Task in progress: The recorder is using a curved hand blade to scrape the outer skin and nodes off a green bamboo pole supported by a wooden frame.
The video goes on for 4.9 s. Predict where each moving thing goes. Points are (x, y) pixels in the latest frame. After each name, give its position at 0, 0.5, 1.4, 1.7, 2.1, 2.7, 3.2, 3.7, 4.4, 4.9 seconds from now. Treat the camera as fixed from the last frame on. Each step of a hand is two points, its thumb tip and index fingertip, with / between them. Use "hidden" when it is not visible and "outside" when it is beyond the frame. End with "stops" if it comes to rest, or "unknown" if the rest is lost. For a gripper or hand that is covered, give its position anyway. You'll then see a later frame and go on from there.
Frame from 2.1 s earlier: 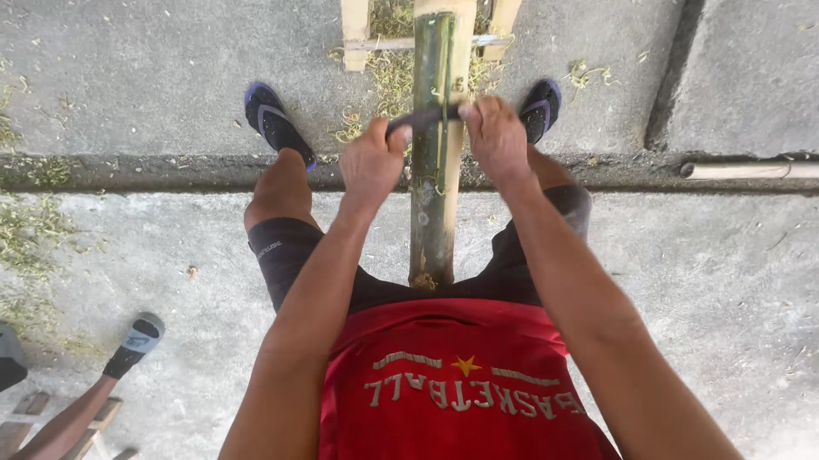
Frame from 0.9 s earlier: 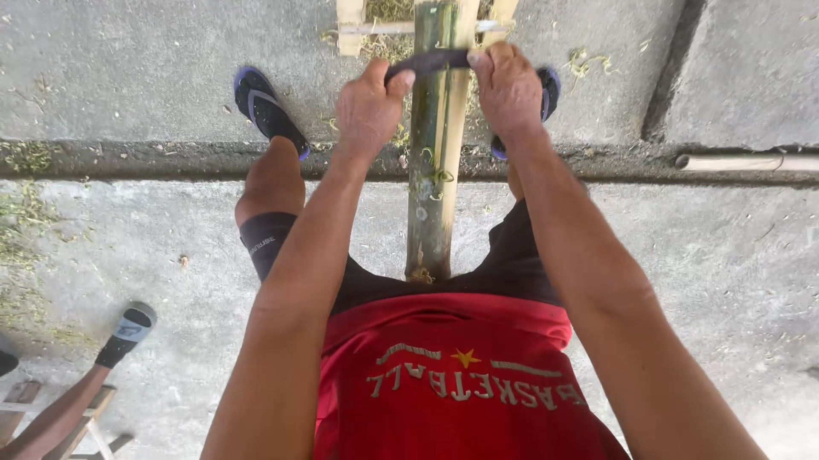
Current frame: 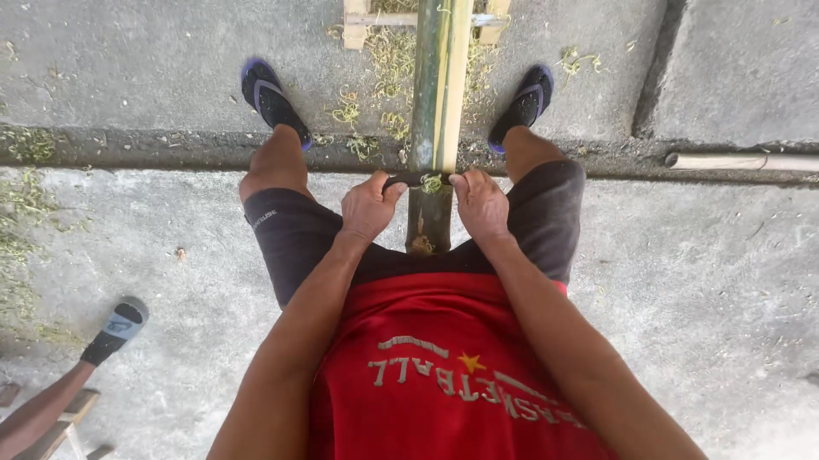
curved dark hand blade: (417, 179) (415, 189) (427, 155) (420, 179) (422, 150) (415, 167) (414, 201) (414, 170) (419, 169) (407, 144)
left hand: (403, 182)/(387, 185) (401, 192)/(384, 194) (403, 174)/(389, 178) (404, 188)/(386, 190) (404, 159)/(386, 164) (399, 176)/(380, 183) (400, 201)/(384, 206) (399, 172)/(385, 172) (404, 173)/(388, 170) (384, 180)/(386, 184)
right hand: (456, 170)/(469, 182) (451, 189)/(461, 193) (456, 156)/(467, 158) (453, 177)/(464, 178) (457, 145)/(469, 146) (452, 165)/(461, 169) (451, 195)/(463, 199) (452, 162)/(459, 164) (458, 167)/(470, 170) (461, 177)/(474, 162)

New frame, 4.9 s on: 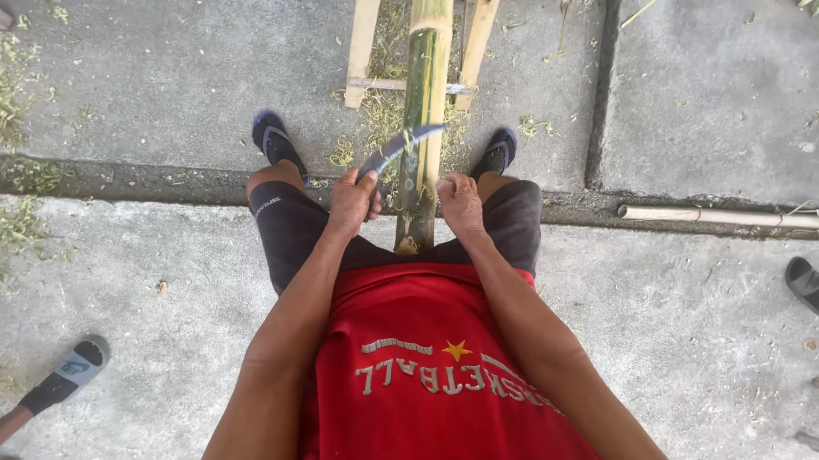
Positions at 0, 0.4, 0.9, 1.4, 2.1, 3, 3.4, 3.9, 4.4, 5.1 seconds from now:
curved dark hand blade: (395, 146) (368, 172) (368, 182) (309, 181) (311, 181) (387, 93) (418, 67) (425, 62) (427, 65) (425, 84)
left hand: (375, 174)/(377, 180) (356, 186)/(348, 181) (360, 199)/(352, 189) (301, 224)/(298, 226) (302, 225)/(303, 230) (365, 121)/(363, 130) (399, 85)/(388, 99) (413, 74)/(398, 84) (416, 74)/(401, 85) (413, 89)/(400, 100)
right hand: (440, 183)/(450, 174) (426, 199)/(435, 191) (381, 186)/(373, 164) (413, 176)/(423, 165) (407, 182)/(414, 150) (464, 94)/(461, 83) (458, 63)/(458, 59) (459, 48)/(465, 54) (455, 57)/(464, 60) (453, 75)/(462, 86)

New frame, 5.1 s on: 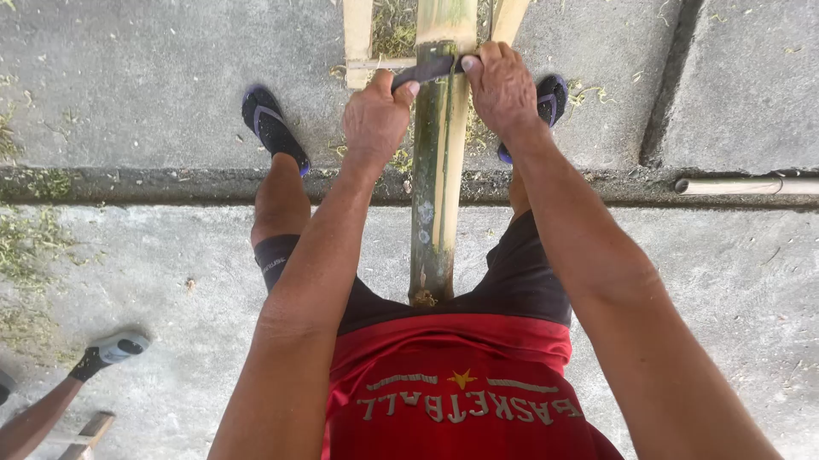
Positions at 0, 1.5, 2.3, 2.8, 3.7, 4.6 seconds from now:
curved dark hand blade: (429, 70) (425, 162) (423, 80) (420, 161) (428, 67) (431, 113)
left hand: (412, 83)/(398, 97) (407, 171)/(391, 182) (400, 82)/(387, 90) (402, 173)/(386, 183) (406, 88)/(392, 101) (408, 122)/(396, 129)
right hand: (465, 55)/(478, 64) (466, 154)/(474, 146) (465, 52)/(477, 62) (460, 151)/(472, 150) (471, 55)/(477, 70) (471, 93)/(479, 97)

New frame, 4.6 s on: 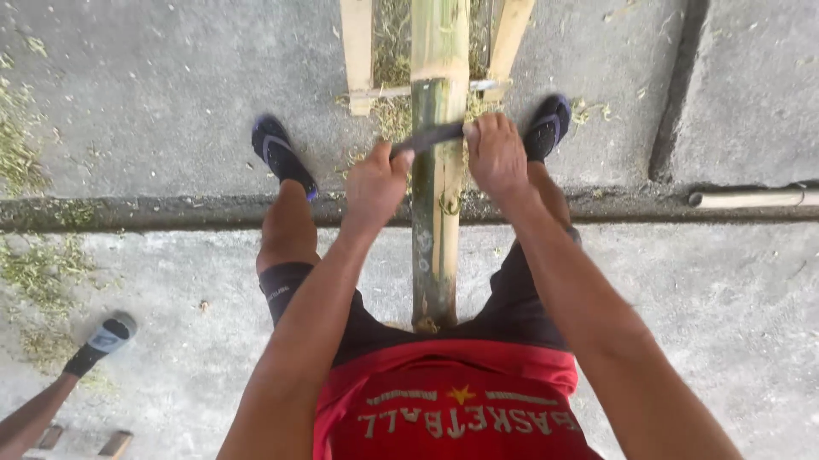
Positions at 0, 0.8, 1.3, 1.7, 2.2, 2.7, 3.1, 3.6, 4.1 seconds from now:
curved dark hand blade: (429, 137) (425, 136) (423, 127) (426, 137) (423, 123) (424, 164) (424, 220) (426, 123) (433, 239)
left hand: (406, 147)/(395, 153) (407, 155)/(396, 165) (399, 151)/(390, 159) (400, 161)/(391, 166) (402, 150)/(392, 158) (408, 178)/(395, 179) (408, 232)/(394, 232) (406, 142)/(392, 151) (414, 247)/(400, 251)
right hand: (468, 117)/(476, 119) (462, 114)/(472, 104) (462, 111)/(472, 94) (462, 121)/(474, 103) (465, 112)/(474, 98) (463, 150)/(477, 128) (462, 212)/(475, 191) (465, 114)/(473, 102) (469, 226)/(481, 205)

